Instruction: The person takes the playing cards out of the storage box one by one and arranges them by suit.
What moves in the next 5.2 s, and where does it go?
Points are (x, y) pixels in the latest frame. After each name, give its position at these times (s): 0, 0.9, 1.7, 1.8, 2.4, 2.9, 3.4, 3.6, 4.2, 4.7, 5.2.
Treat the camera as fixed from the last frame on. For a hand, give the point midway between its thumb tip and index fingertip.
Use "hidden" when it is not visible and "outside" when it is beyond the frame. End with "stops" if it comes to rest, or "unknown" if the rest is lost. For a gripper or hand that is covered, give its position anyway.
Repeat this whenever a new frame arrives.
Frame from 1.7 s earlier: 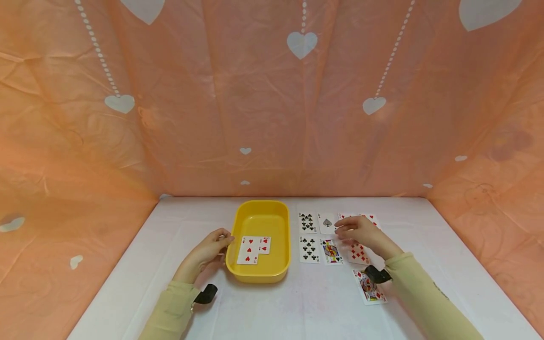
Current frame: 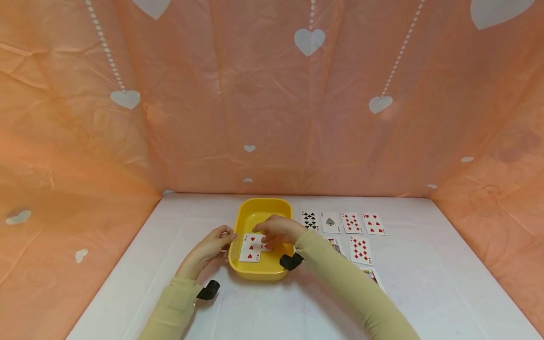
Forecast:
three of hearts playing card: (252, 247) (249, 254) (254, 258) (253, 258) (255, 258) (256, 259) (258, 258) (257, 258) (259, 254) (278, 231) (332, 229)
nine of hearts playing card: (264, 244) (264, 247) (268, 251) stops
right hand: (252, 233) (247, 235) (247, 241) (247, 241) (245, 239) (249, 243) (250, 242) (251, 243) (255, 243) (273, 219) (327, 217)

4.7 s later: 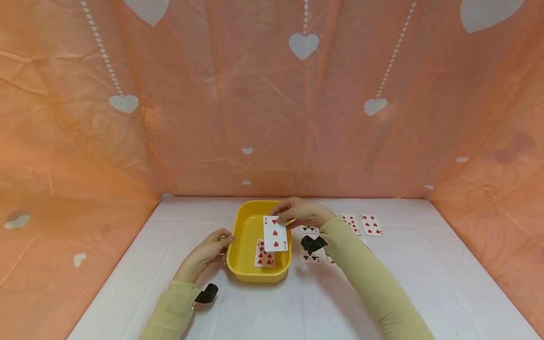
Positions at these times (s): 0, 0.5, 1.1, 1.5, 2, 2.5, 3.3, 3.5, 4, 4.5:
three of hearts playing card: (275, 233) (329, 230) (383, 249) stops
right hand: (270, 221) (324, 219) (376, 238) (381, 241) (384, 240) (385, 240) (385, 231) (374, 219) (320, 206) (273, 226)

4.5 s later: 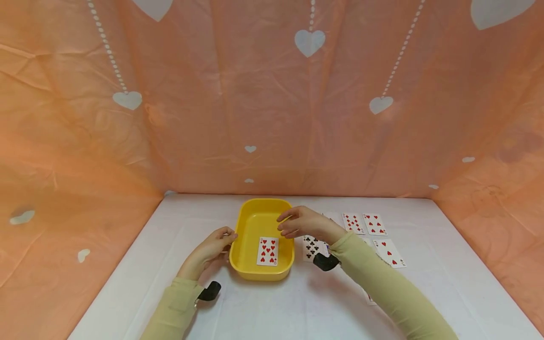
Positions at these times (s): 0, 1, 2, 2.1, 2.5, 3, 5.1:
nine of hearts playing card: (268, 250) (268, 250) (253, 259) (252, 259) (252, 257) (253, 255) (408, 288)
right hand: (276, 225) (265, 230) (251, 242) (251, 242) (251, 245) (251, 249) (408, 281)

